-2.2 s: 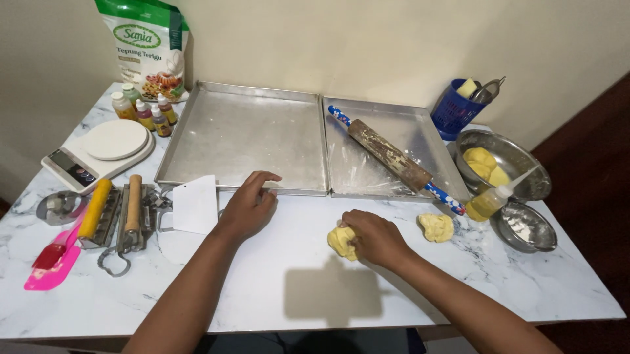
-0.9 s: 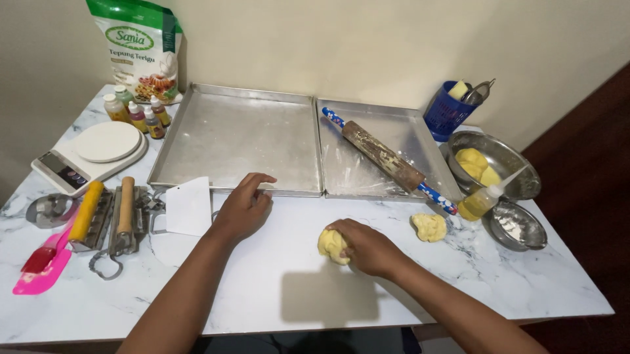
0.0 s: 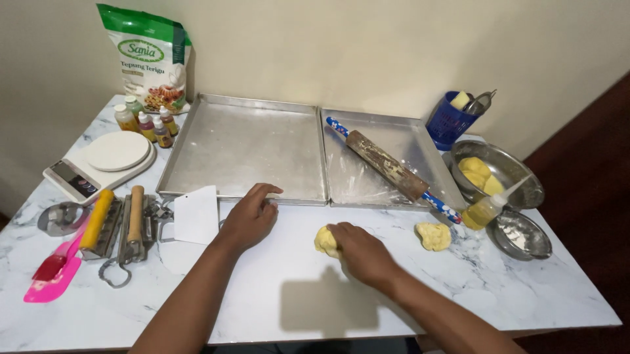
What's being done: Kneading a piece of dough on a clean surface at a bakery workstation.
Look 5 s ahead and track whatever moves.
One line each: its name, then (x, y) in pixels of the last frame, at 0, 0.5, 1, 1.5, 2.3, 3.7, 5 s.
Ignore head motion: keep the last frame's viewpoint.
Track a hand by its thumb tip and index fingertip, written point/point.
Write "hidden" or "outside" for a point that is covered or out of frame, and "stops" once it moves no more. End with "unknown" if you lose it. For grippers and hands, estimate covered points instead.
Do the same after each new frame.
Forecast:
yellow dough piece: (329, 241) (334, 256) (319, 233) (369, 221) (306, 221) (344, 259) (343, 246)
right hand: (345, 245)/(333, 225) (343, 268)/(327, 238) (335, 234)/(323, 225) (370, 231)/(372, 212) (317, 224)/(308, 209) (359, 268)/(347, 259) (357, 257)/(327, 228)

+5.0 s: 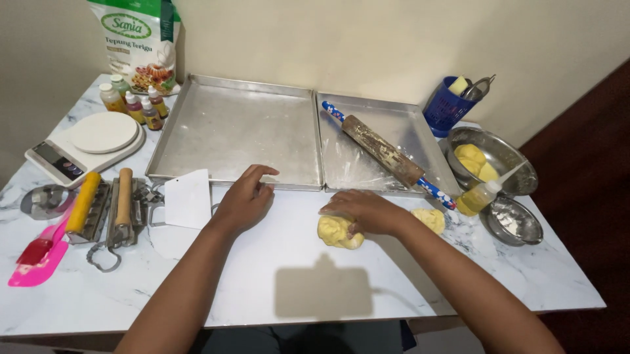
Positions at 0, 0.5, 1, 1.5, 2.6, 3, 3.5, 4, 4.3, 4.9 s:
yellow dough piece: (339, 231) (337, 235) (325, 234) (365, 229) (343, 213) (349, 219) (350, 232) (342, 274) (318, 275) (309, 238)
right hand: (352, 242)/(322, 212) (344, 229)/(310, 225) (323, 242)/(312, 228) (363, 235)/(353, 219) (352, 212)/(346, 203) (364, 233)/(352, 213) (360, 246)/(342, 221) (357, 289)/(331, 267) (330, 286)/(309, 268) (313, 237)/(304, 224)

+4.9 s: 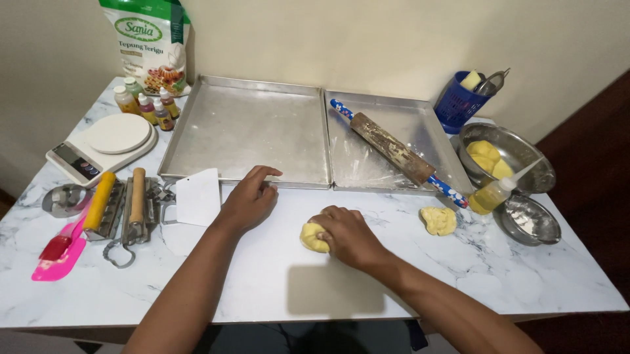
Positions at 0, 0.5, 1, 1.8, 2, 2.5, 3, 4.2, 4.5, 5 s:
yellow dough piece: (316, 237) (350, 223) (344, 233) (358, 250) (352, 241) (341, 214) (338, 215) (377, 225) (373, 219) (378, 220)
right hand: (320, 236)/(311, 223) (362, 219)/(346, 203) (349, 250)/(338, 220) (370, 266)/(353, 238) (361, 255)/(348, 232) (349, 212)/(343, 206) (341, 219)/(333, 195) (389, 233)/(380, 211) (386, 225)/(376, 206) (396, 224)/(378, 203)

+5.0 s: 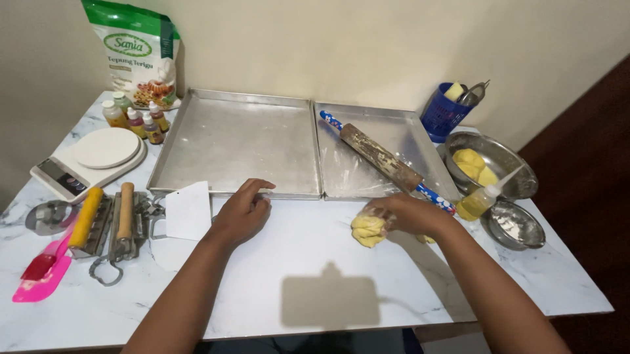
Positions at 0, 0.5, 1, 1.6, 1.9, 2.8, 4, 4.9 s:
yellow dough piece: (368, 229) (361, 229) (359, 227) (322, 242) (325, 244) (325, 245) (364, 228) (335, 227)
right hand: (386, 233)/(367, 212) (371, 232)/(353, 216) (374, 222)/(358, 211) (322, 242)/(309, 235) (340, 243)/(311, 234) (336, 250)/(312, 236) (369, 238)/(366, 218) (335, 238)/(338, 208)

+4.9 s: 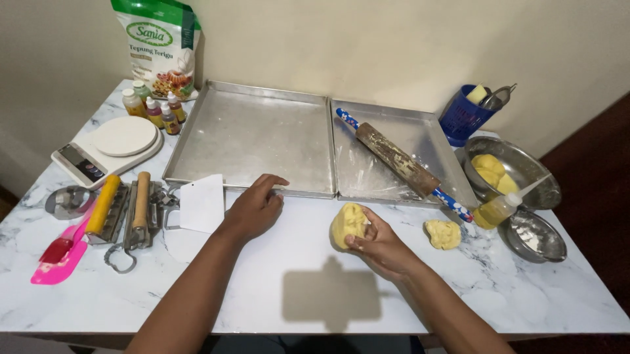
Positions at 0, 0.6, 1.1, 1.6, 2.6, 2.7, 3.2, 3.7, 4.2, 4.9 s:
yellow dough piece: (349, 227) (327, 222) (332, 229) (325, 224) (326, 207) (325, 215) (325, 228) (321, 233) stops
left hand: (280, 198)/(285, 186) (315, 212)/(320, 191) (316, 223)/(325, 210) (319, 230)/(323, 209) (323, 217)/(318, 184) (321, 227)/(314, 190) (320, 233)/(312, 216) (314, 235)/(321, 215) (312, 239)/(317, 220) (313, 235)/(308, 228)
right hand: (349, 238)/(354, 208) (327, 229)/(323, 207) (343, 252)/(336, 197) (333, 244)/(339, 201) (351, 214)/(333, 207) (347, 221)/(337, 210) (346, 219)/(354, 194) (329, 214)/(348, 185) (326, 218)/(352, 184) (332, 217)/(362, 187)

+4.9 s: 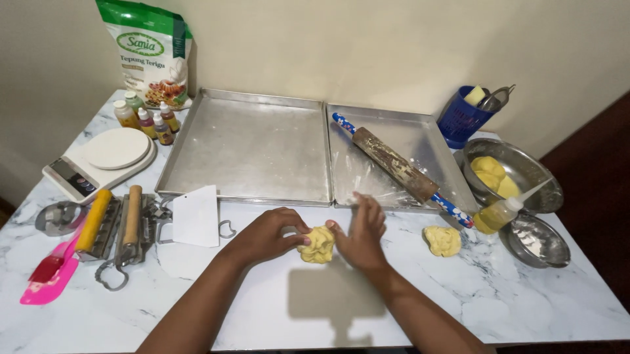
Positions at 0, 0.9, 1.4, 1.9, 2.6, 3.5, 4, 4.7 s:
small steel bowl of flour: (535, 241) (535, 241) (535, 241) (535, 241) (521, 244) (526, 240) stops
left hand: (310, 242)/(304, 235) (319, 244)/(307, 205) (308, 227)/(300, 197) (285, 222)/(286, 200) (285, 220)/(283, 203) (288, 222)/(290, 205) (291, 219)/(293, 204) (290, 214)/(291, 205)
right hand: (330, 222)/(359, 191) (453, 219)/(447, 214) (538, 248)/(530, 234) (531, 239)/(534, 235) (510, 263)/(534, 223) (504, 249)/(538, 221) (503, 246)/(514, 222) (508, 251)/(511, 231)

